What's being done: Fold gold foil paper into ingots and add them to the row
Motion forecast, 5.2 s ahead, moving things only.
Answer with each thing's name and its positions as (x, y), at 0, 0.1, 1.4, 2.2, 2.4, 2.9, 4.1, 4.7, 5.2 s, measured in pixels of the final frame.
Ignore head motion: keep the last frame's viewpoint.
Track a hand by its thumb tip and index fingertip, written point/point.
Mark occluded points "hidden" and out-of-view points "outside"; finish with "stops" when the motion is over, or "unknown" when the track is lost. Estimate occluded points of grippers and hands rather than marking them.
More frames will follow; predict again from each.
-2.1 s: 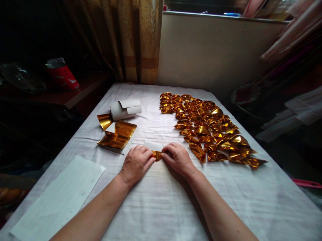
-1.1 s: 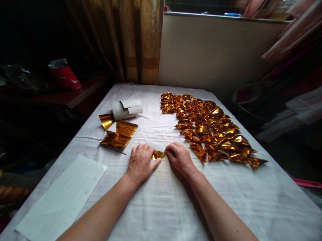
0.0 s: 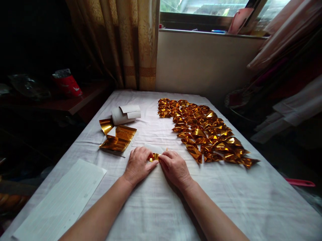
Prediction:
left hand: (156, 160)/(151, 159) (154, 161)/(151, 159) (150, 160)/(151, 160) (149, 154)/(149, 155) (149, 153)/(148, 152) (148, 153)/(148, 151) (145, 156)/(148, 152) (157, 160)/(158, 149) (158, 161)/(158, 149)
right hand: (160, 159)/(158, 160) (160, 160)/(158, 159) (158, 161)/(158, 160) (162, 154)/(163, 156) (162, 152)/(163, 154) (164, 152)/(163, 151) (158, 166)/(160, 151) (157, 165)/(160, 151) (162, 168)/(165, 153)

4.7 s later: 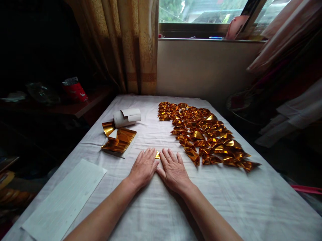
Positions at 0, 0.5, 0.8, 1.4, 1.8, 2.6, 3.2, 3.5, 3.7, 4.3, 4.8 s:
left hand: (155, 161)/(156, 151) (156, 162)/(157, 151) (155, 157)/(157, 148) (158, 159)/(158, 157) (155, 162)/(157, 163) (147, 167)/(152, 170) (154, 167)/(152, 169) (154, 168)/(152, 170) (155, 169)/(152, 170) (153, 170)/(152, 170) (152, 170)/(153, 171)
right hand: (155, 167)/(159, 152) (160, 170)/(163, 154) (161, 169)/(163, 154) (165, 166)/(162, 156) (171, 164)/(161, 155) (160, 167)/(157, 168) (158, 165)/(157, 165) (158, 165)/(158, 166) (158, 166)/(157, 165) (160, 160)/(158, 161) (163, 153)/(160, 148)

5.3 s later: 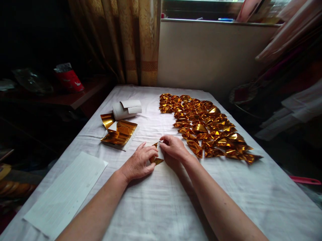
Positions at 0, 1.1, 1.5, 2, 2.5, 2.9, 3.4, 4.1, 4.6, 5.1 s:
left hand: (152, 163)/(158, 159) (159, 164)/(160, 160) (154, 157)/(155, 158) (153, 157)/(154, 158) (152, 155)/(153, 157) (151, 155)/(152, 157) (157, 161)/(153, 157) (155, 159)/(154, 155) (155, 161)/(154, 153) (154, 157)/(154, 155)
right hand: (162, 144)/(160, 142) (169, 147)/(170, 144) (171, 152)/(168, 147) (172, 152)/(169, 150) (169, 154)/(164, 152) (166, 155)/(163, 151) (173, 153)/(167, 143) (166, 146)/(162, 147) (170, 153)/(162, 153) (163, 151)/(165, 152)

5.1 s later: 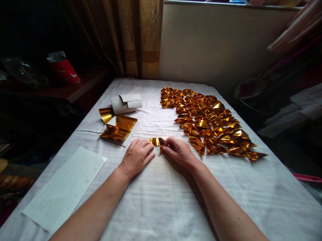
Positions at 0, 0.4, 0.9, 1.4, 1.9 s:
left hand: (154, 153)/(154, 151) (157, 155)/(154, 150) (150, 154)/(152, 147) (148, 150)/(151, 143) (147, 153)/(151, 150)
right hand: (164, 147)/(166, 149) (163, 149)/(164, 143) (167, 144)/(164, 140) (166, 149)/(159, 146) (159, 156)/(157, 147)

